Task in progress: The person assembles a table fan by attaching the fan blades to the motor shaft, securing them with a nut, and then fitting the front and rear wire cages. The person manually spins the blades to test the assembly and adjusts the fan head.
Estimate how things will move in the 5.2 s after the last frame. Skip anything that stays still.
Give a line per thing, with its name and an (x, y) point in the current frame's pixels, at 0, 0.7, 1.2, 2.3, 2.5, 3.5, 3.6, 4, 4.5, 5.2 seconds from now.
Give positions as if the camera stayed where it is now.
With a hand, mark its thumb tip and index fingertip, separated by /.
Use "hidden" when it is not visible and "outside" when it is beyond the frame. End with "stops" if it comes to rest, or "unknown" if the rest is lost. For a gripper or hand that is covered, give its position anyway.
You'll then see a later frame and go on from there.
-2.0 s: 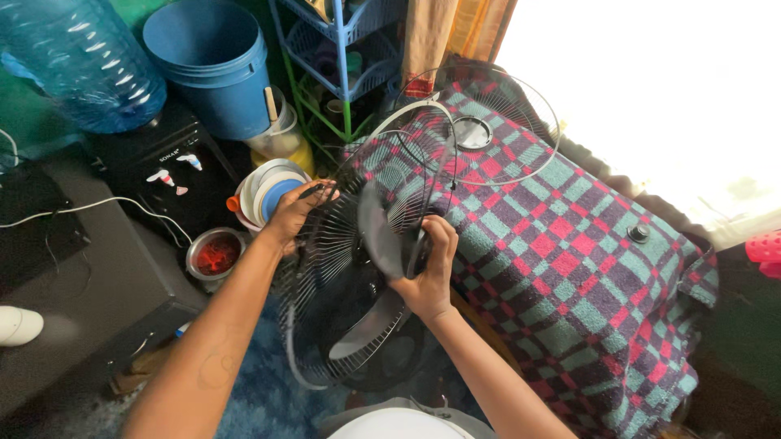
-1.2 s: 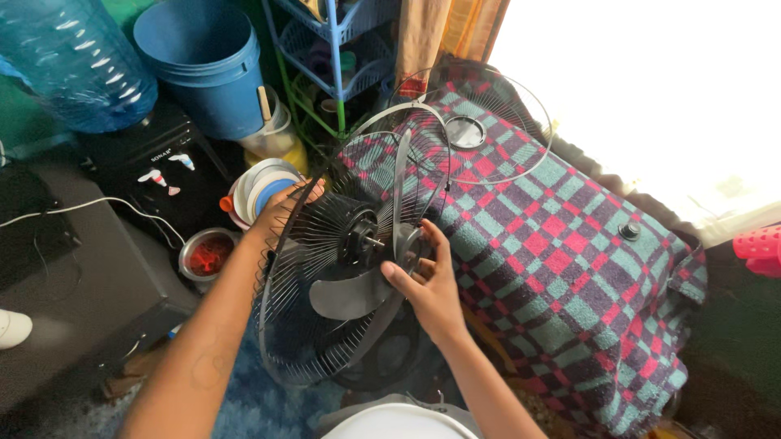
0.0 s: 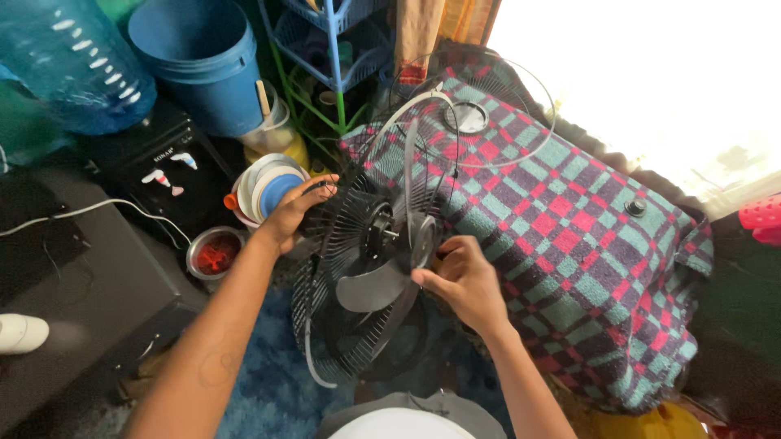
grey fan blade assembly: (412, 246) (405, 237) (401, 235) (405, 239) (421, 238) stops
black fan body with rear wire cage: (371, 229) (369, 227) (364, 227) (372, 228) (388, 220) stops
small black blade nut: (635, 207) (635, 207) (635, 207) (635, 207) (635, 207) (635, 207) (635, 207) (634, 208) (609, 207) (622, 236)
left hand: (328, 191)/(339, 178) (326, 189)/(333, 177) (332, 191)/(336, 176) (325, 187)/(312, 167) (274, 156)/(268, 132) (532, 191)/(530, 192) (535, 192)/(534, 193) (528, 190)/(529, 191) (496, 178)/(493, 181) (463, 167)/(464, 176)
right hand: (416, 273)/(441, 250) (425, 217)/(425, 264) (403, 246)/(412, 226) (425, 215)/(414, 258) (474, 218)/(450, 256) (569, 203)/(553, 205) (575, 209)/(570, 204) (621, 215)/(637, 198) (597, 214)/(609, 197) (625, 224)/(618, 225)

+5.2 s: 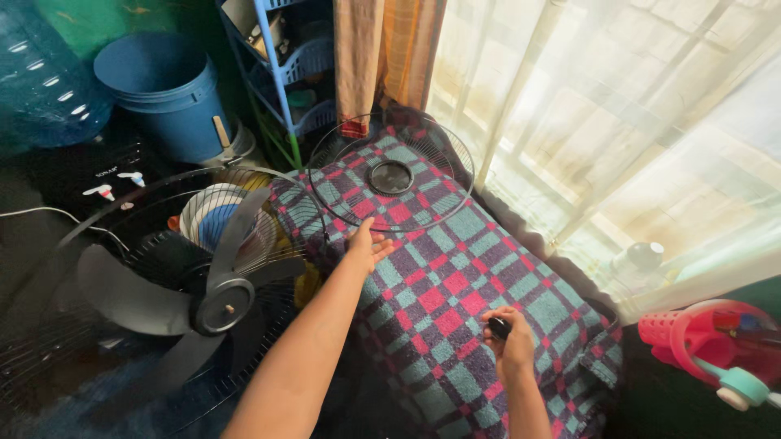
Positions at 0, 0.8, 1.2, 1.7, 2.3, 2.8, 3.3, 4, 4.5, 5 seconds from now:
black fan body with rear wire cage: (192, 279) (192, 279) (192, 279) (192, 279) (192, 279) (192, 279) (192, 279) (208, 285) (218, 282) (218, 279)
round front wire grille: (390, 177) (472, 261) (511, 267) (514, 285) (460, 264) (453, 264) stops
small black blade nut: (499, 327) hidden hidden hidden hidden (352, 321) (261, 308) (218, 322) (232, 316) (236, 315)
left hand: (371, 223)/(373, 231) (383, 328)/(383, 295) (400, 267)/(402, 243) (404, 234)/(409, 225) (374, 273)/(369, 269) (289, 326)/(292, 319) outside (168, 259)/(173, 234) (165, 264)/(167, 235) (127, 266)/(128, 239)
right hand: (507, 314)/(499, 314) (552, 361)/(541, 351) (582, 341)/(579, 324) (602, 296)/(593, 295) (571, 319)/(588, 322) (369, 307)/(351, 307) (260, 320)/(268, 300) (210, 334)/(227, 312) (223, 317)/(244, 318) (217, 324)/(252, 315)

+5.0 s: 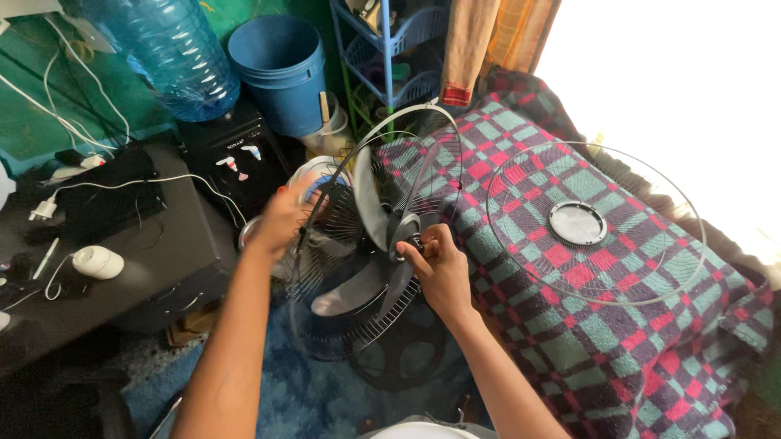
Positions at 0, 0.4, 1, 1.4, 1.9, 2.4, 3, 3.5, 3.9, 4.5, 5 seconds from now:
left hand: (321, 199)/(319, 178) (373, 299)/(367, 262) (389, 236)/(372, 249) (371, 251)/(361, 257) (375, 260)/(369, 270) (377, 263)/(375, 263) (380, 261)/(375, 269) (382, 262)/(377, 265) (384, 264)/(378, 270) (384, 264)/(381, 268) (385, 263)/(385, 264)

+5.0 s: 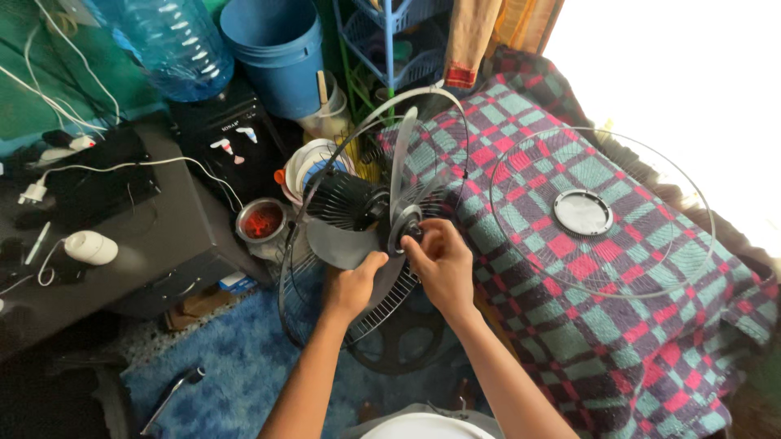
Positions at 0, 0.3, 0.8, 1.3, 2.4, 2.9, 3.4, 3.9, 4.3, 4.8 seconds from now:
grey fan blade assembly: (402, 229) (398, 228) (396, 229) (395, 227) (395, 229) (393, 226) (399, 225) (404, 222) (400, 230) (425, 205)
black fan body with rear wire cage: (372, 207) (372, 207) (372, 207) (372, 207) (372, 207) (372, 207) (372, 207) (372, 207) (371, 210) (395, 191)
round front wire grille: (583, 213) (583, 213) (583, 213) (583, 213) (583, 213) (583, 213) (583, 213) (583, 213) (583, 213) (606, 210)
small black blade nut: (415, 230) (410, 228) (408, 229) (408, 229) (408, 228) (405, 222) (412, 224) (417, 223) (421, 212) (421, 212)
left hand: (381, 250)/(382, 252) (379, 253)/(378, 257) (376, 253)/(376, 251) (373, 251)/(374, 262) (371, 253)/(373, 261) (371, 252)/(372, 253) (381, 252)/(379, 239) (386, 250)/(383, 240) (381, 255)/(374, 264) (527, 320)/(531, 276)
right hand: (406, 240)/(417, 229) (407, 240)/(425, 220) (399, 235)/(414, 226) (410, 227)/(411, 231) (414, 230)/(414, 230) (396, 239)/(418, 220) (406, 232)/(416, 226) (413, 214)/(420, 224) (455, 236)/(446, 232) (611, 263)/(603, 264)

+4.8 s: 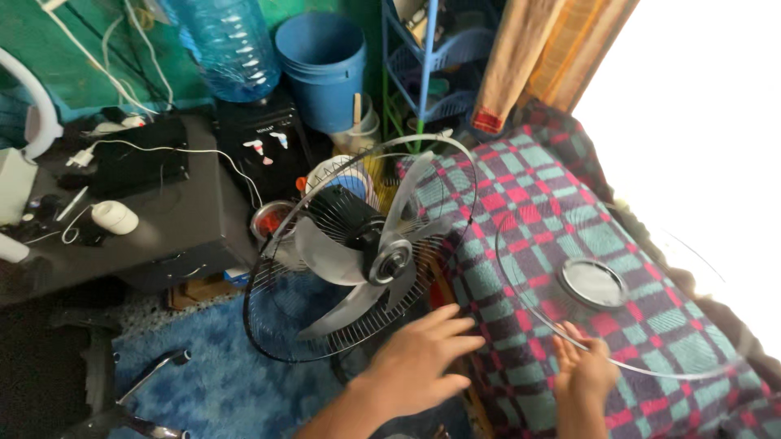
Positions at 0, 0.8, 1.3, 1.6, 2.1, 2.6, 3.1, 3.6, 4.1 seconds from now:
round front wire grille: (593, 283) (510, 327) (458, 266) (408, 287) (396, 268) (392, 264) (397, 265) (396, 266) (419, 284)
left hand: (467, 386)/(481, 340) (383, 384)/(387, 375) (305, 362)/(319, 339) (306, 360)/(260, 339) (311, 324)/(225, 322) (310, 315)/(233, 318) (321, 311)/(233, 314) (255, 315)/(251, 298) (276, 326)/(242, 292)
right hand: (590, 339)/(583, 338) (641, 280)/(617, 259) (541, 185)/(508, 177) (502, 196)/(468, 193) (476, 195)/(466, 190) (464, 196)/(446, 194) (464, 197)/(455, 187) (469, 198)/(456, 195) (489, 210)/(481, 207)

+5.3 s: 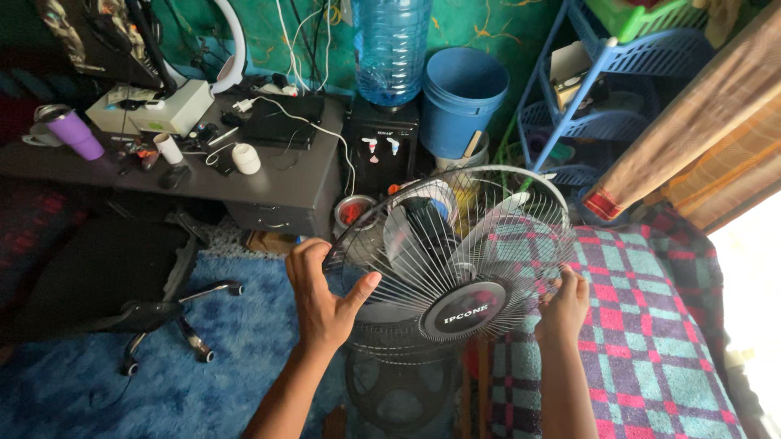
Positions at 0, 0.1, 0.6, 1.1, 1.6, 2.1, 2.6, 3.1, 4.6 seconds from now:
black fan body with rear wire cage: (441, 248) (441, 248) (433, 245) (433, 243) (433, 239) (434, 234) (431, 229) (432, 237) (438, 241)
round front wire grille: (464, 311) (462, 313) (453, 306) (457, 296) (458, 293) (457, 291) (457, 289) (457, 302) (456, 312)
left hand: (379, 274)/(332, 242) (386, 280)/(335, 235) (378, 277)/(331, 238) (376, 267)/(327, 239) (379, 264)/(332, 234) (379, 261)/(332, 229) (379, 264)/(335, 222) (353, 354)/(338, 302) (372, 348)/(346, 304)
right hand: (567, 271)/(563, 271) (566, 270)/(561, 271) (558, 271)/(554, 265) (566, 271)/(561, 264) (481, 326)/(447, 321) (474, 324)/(440, 320) (476, 326)/(441, 319) (473, 320)/(441, 314) (538, 313)/(503, 292)

